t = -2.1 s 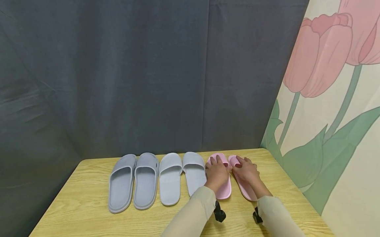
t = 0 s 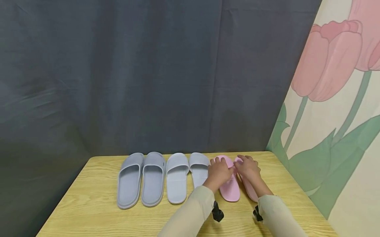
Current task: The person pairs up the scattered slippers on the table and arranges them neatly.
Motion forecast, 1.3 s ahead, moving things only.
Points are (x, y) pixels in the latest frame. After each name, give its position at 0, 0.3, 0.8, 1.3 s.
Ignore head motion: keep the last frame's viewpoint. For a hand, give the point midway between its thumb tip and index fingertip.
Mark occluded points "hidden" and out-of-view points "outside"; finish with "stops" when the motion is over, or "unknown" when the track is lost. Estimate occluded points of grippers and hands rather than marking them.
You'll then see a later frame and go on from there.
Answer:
left hand: (233, 164) (231, 164) (224, 162) (220, 162)
right hand: (241, 159) (238, 159) (234, 158) (232, 159)

